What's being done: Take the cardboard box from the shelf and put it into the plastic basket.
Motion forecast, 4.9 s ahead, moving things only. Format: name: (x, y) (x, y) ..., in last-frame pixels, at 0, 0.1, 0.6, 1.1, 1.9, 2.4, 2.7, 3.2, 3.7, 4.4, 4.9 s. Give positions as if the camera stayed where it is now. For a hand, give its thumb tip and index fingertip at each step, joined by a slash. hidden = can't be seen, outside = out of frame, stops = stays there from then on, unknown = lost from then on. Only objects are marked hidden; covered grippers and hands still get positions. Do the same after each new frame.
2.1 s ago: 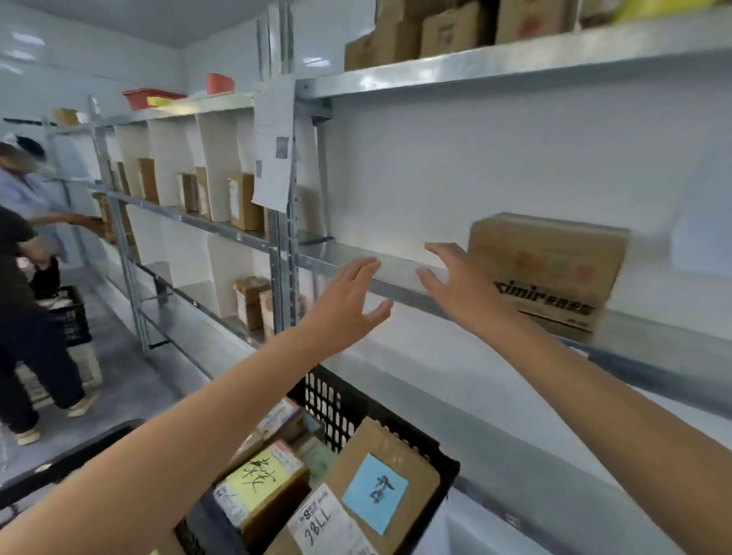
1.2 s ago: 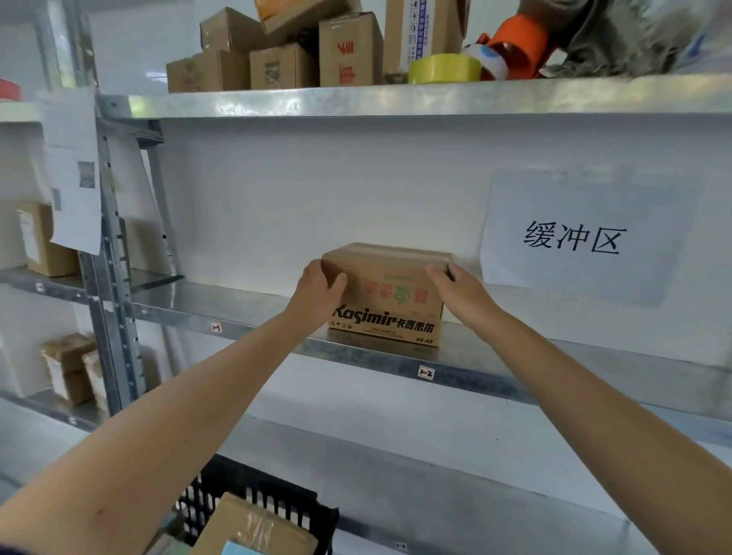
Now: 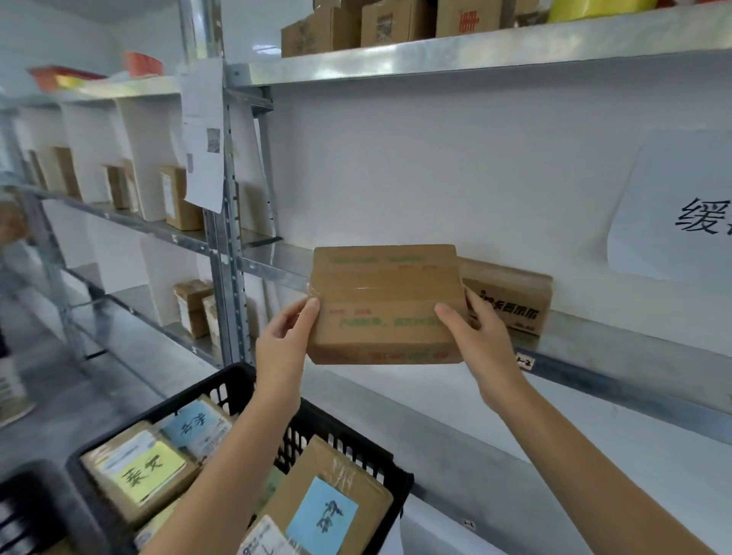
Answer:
cardboard box with red and green print: (385, 304) (360, 312) (208, 411) (75, 463) outside outside outside outside outside outside outside
left hand: (315, 301)/(316, 298) (288, 312)/(289, 308) (109, 436)/(118, 426) outside outside outside outside outside outside outside outside
right hand: (440, 302)/(448, 280) (414, 306)/(417, 287) (267, 396)/(285, 363) (159, 439)/(175, 385) (109, 405)/(132, 429) (98, 437)/(122, 446) (69, 439)/(91, 432) (26, 475)/(43, 481) (2, 498)/(50, 495) outside outside

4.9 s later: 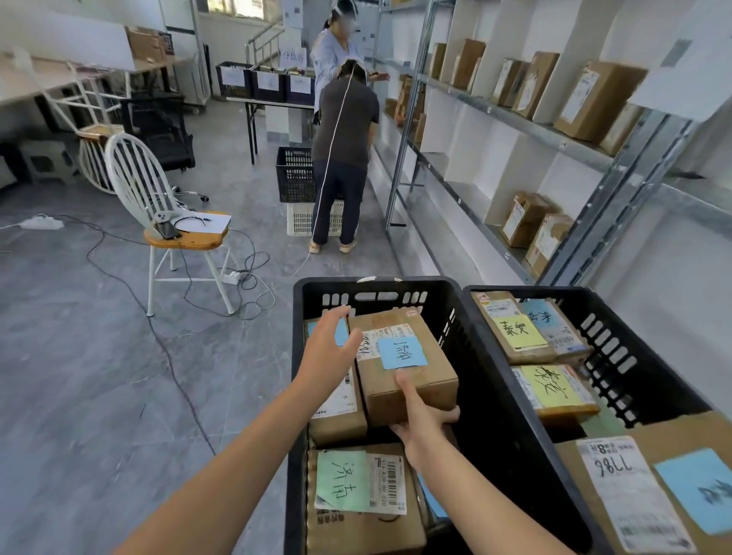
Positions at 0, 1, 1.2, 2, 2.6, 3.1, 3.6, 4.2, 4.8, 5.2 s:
left hand: (357, 329)/(348, 306) (421, 334)/(410, 300) (464, 315)/(455, 278) outside outside outside outside outside outside outside
right hand: (397, 373)/(454, 398) (469, 346)/(485, 319) (535, 328)/(549, 299) outside outside outside outside unknown

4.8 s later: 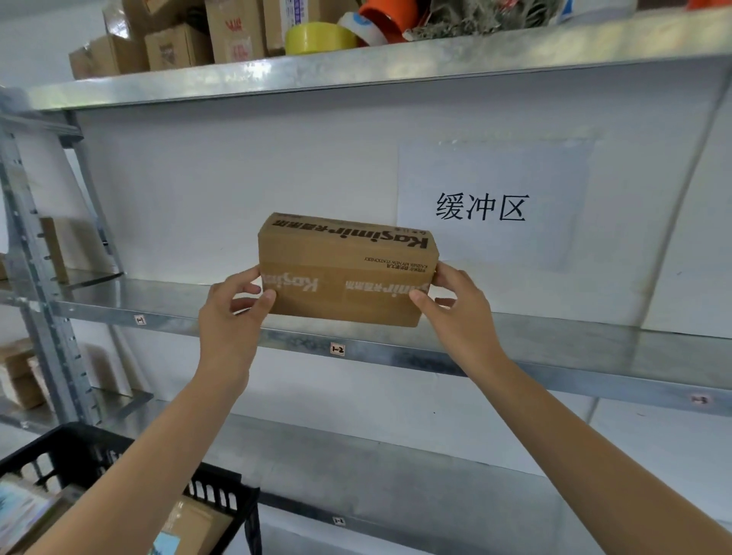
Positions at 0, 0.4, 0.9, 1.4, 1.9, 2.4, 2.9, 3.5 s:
Kasimir cardboard box: (347, 270) (340, 287) (342, 302) (290, 328) (28, 434) outside outside outside
left hand: (271, 288)/(265, 267) (247, 316)/(260, 314) (241, 304)/(254, 327) (196, 342)/(205, 353) outside unknown
right hand: (415, 287)/(422, 260) (436, 297)/(421, 295) (419, 287)/(429, 298) (344, 306)/(342, 316) (85, 391)/(108, 393) outside outside outside

